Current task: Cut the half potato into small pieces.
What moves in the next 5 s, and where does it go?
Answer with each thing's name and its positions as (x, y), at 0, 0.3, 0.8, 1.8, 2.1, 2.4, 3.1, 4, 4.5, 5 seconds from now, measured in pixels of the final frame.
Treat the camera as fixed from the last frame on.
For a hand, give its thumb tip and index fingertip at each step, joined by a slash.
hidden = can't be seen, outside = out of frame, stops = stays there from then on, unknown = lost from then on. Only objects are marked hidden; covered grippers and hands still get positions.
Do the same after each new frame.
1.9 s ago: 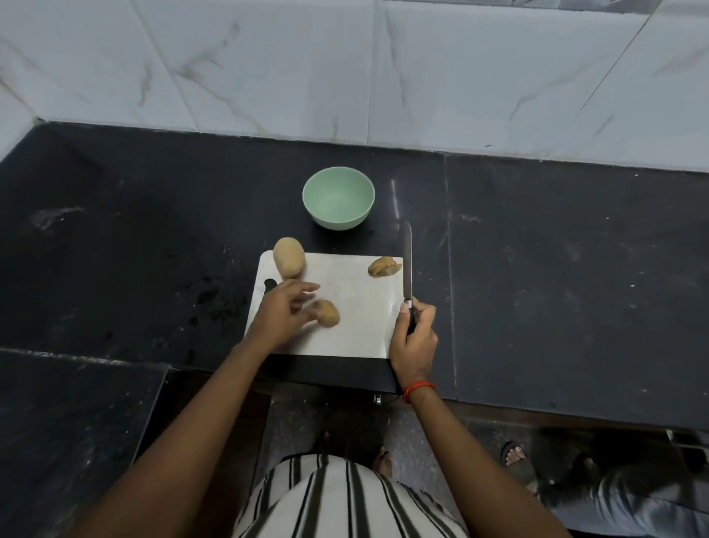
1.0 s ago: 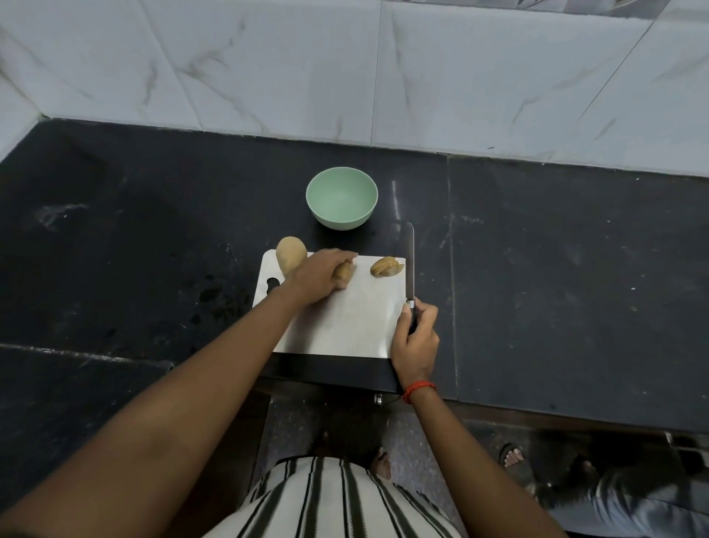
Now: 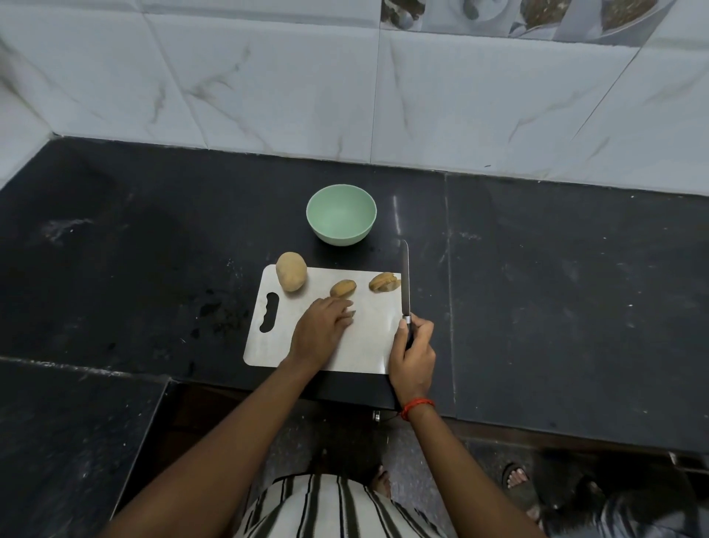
kitchen knife with black handle: (405, 297) (393, 300) (355, 326) (351, 339) (362, 334) (361, 334) (345, 336) (364, 361) (347, 342) (341, 341)
thin potato slice: hidden (342, 319) (337, 323) (333, 332) (330, 330) (327, 328) (323, 327) (328, 326) stops
left hand: (349, 317)/(348, 305) (335, 325)/(330, 322) (335, 329)/(332, 323) (335, 332)/(334, 327) (321, 338)/(335, 332) (338, 331)/(325, 332) (326, 329)/(326, 325) (327, 328)/(322, 336) (327, 330)/(323, 330) (323, 331)/(323, 329)
right hand: (405, 325)/(406, 324) (395, 329)/(396, 327) (370, 356)/(373, 343) (365, 360)/(374, 369) (376, 355)/(379, 363) (375, 355)/(379, 362) (358, 355)/(364, 364) (381, 391)/(388, 395) (361, 359)/(367, 369) (354, 359)/(360, 367)

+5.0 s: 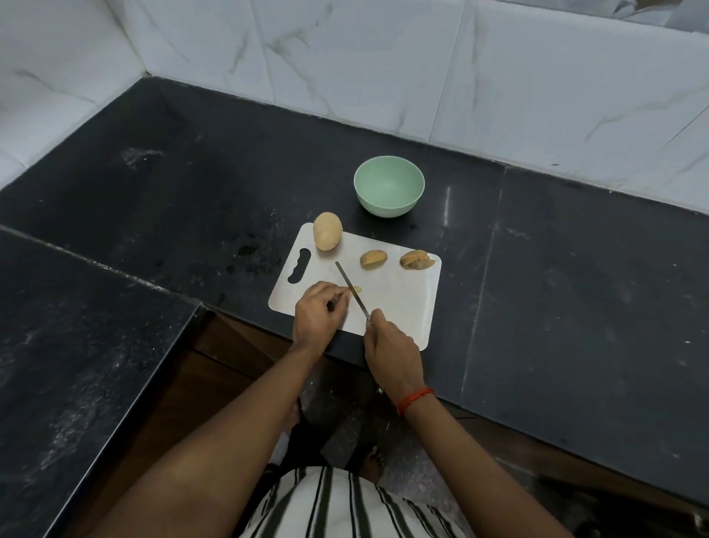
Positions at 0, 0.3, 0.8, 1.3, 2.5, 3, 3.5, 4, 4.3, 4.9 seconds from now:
kitchen knife with black handle: (361, 304) (364, 316) (373, 321) (359, 313) (356, 312) (352, 312) (370, 340) (415, 283) (424, 282) (425, 281)
thin potato slice: (352, 291) (353, 291) (350, 293) (351, 292) (350, 293) (349, 294) (348, 294) (352, 293) (378, 290) (405, 291)
left hand: (346, 292)/(346, 291) (344, 294)/(342, 295) (342, 299)/(340, 293) (341, 298)/(339, 298) (337, 302)/(337, 308) (336, 304)/(337, 308) (338, 303)/(334, 310) (349, 295)/(349, 280) (376, 291)/(379, 286) (373, 264)/(377, 242)
right hand: (369, 324)/(374, 332) (372, 340)/(377, 344) (385, 350)/(390, 359) (371, 334)/(375, 344) (366, 330)/(371, 339) (360, 330)/(364, 338) (381, 372)/(386, 374) (423, 307)/(425, 317) (427, 307)/(429, 318) (429, 306)/(430, 316)

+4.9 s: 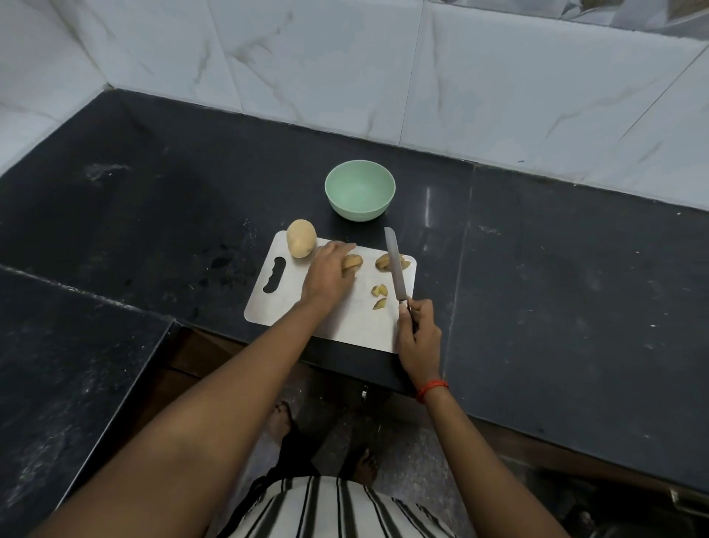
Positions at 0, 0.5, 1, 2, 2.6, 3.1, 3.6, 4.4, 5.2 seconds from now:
kitchen knife with black handle: (399, 283) (399, 283) (399, 284) (380, 266) (357, 252) (361, 253) (366, 257) (378, 269) (361, 290)
sliced potato half: (351, 262) (353, 264) (348, 262) (346, 279) (344, 278) (345, 279) (345, 281) (346, 255) (342, 258)
yellow potato wedge: hidden hidden hidden hidden hidden hidden hidden (355, 292) (334, 298)
left hand: (349, 269)/(351, 247) (346, 267)/(351, 261) (346, 272)/(345, 263) (349, 273)/(341, 270) (342, 276)/(337, 272) (343, 276)/(337, 273) (337, 281)/(336, 275) (341, 254)/(342, 239) (338, 308)/(337, 292)
right hand: (405, 308)/(407, 317) (405, 308)/(407, 318) (405, 308)/(408, 318) (375, 296)/(379, 293) (348, 281)/(352, 287) (345, 275)/(353, 282) (344, 288)/(362, 281) (358, 290)/(379, 286) (369, 319)/(371, 309)

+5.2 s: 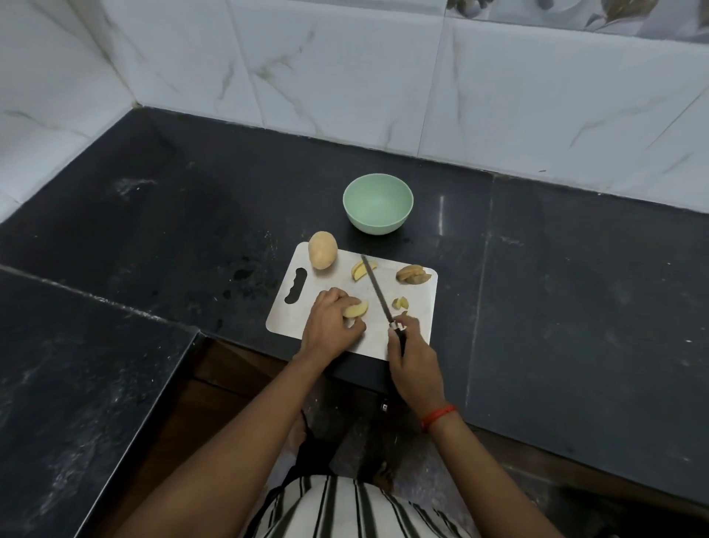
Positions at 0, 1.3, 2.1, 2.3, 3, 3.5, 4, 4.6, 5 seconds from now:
kitchen knife with black handle: (383, 303) (371, 325) (366, 324) (366, 324) (376, 340) (367, 325) (362, 325) (373, 333) (359, 325)
left hand: (359, 320)/(357, 303) (356, 315)/(349, 309) (353, 318)/(347, 307) (353, 318)/(347, 307) (354, 317)/(347, 306) (352, 317)/(346, 307) (350, 318)/(346, 308) (348, 320)/(341, 308) (346, 319)/(345, 314)
right hand: (391, 332)/(393, 322) (379, 351)/(380, 347) (375, 348)/(379, 355) (375, 348)/(379, 356) (388, 369)/(392, 372) (374, 349)/(377, 356) (372, 350)/(375, 356) (382, 360)/(385, 364) (366, 348)/(369, 351)

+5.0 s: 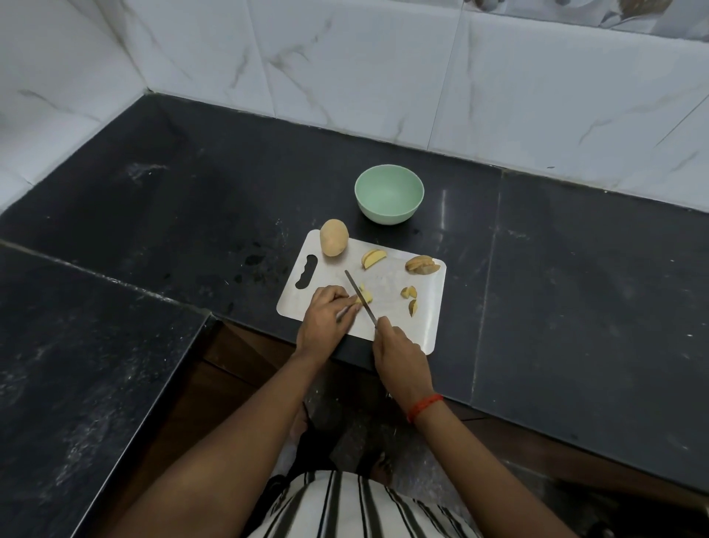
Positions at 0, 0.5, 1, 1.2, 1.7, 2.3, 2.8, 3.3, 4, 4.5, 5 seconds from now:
kitchen knife with black handle: (369, 311) (385, 339) (364, 314) (362, 313) (365, 313) (395, 334) (390, 303) (394, 302) (370, 298) (374, 296) (373, 305)
left hand: (356, 305)/(355, 301) (355, 304)/(351, 304) (349, 307)/(348, 304) (349, 306)/(348, 305) (350, 306)/(349, 305) (353, 310)/(350, 294) (347, 308)/(373, 290) stops
right hand: (376, 333)/(379, 336) (396, 375)/(396, 363) (369, 336)/(372, 339) (368, 336)/(371, 338) (370, 336)/(372, 331) (404, 369)/(405, 375) (386, 330)/(385, 333) (387, 326)/(385, 333) (362, 323)/(365, 326) (361, 327)/(367, 322) (360, 338)/(368, 329)

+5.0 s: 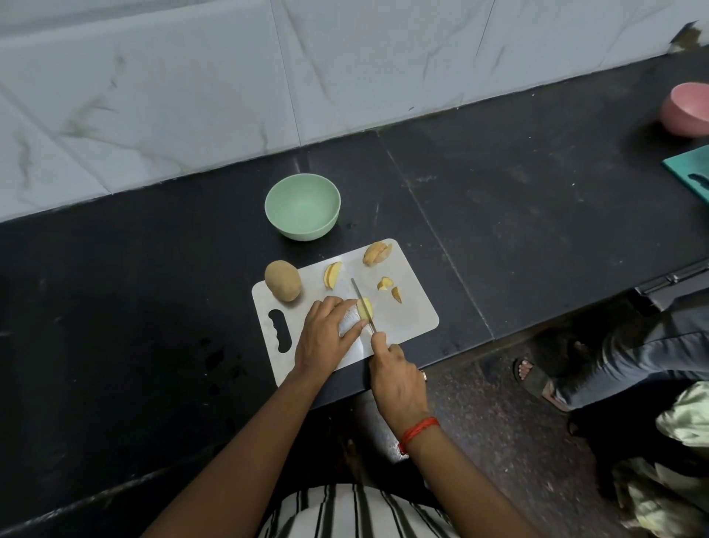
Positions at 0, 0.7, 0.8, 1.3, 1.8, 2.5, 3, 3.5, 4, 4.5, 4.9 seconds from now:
kitchen knife with black handle: (369, 317) (385, 352) (387, 355) (400, 292) (409, 273) stops
sliced potato half: (332, 275) (332, 275) (332, 275) (332, 275) (332, 275) (332, 275) (331, 272) (332, 276) (337, 288) (330, 277) (336, 302)
yellow potato wedge: (364, 308) (365, 308) (365, 309) (365, 311) (373, 305) (390, 287) stops
left hand: (362, 319)/(352, 300) (363, 320)/(352, 302) (363, 320)/(352, 302) (338, 312)/(336, 292) (375, 313)/(364, 294) (335, 286)/(323, 271) (326, 277)/(324, 277) (328, 281)/(324, 283) (337, 285)/(334, 291) (323, 277)/(327, 284) (345, 318)/(324, 294)
right hand: (380, 354)/(380, 340) (405, 396)/(396, 370) (406, 397)/(398, 376) (411, 321)/(411, 325) (420, 302)/(419, 303) stops

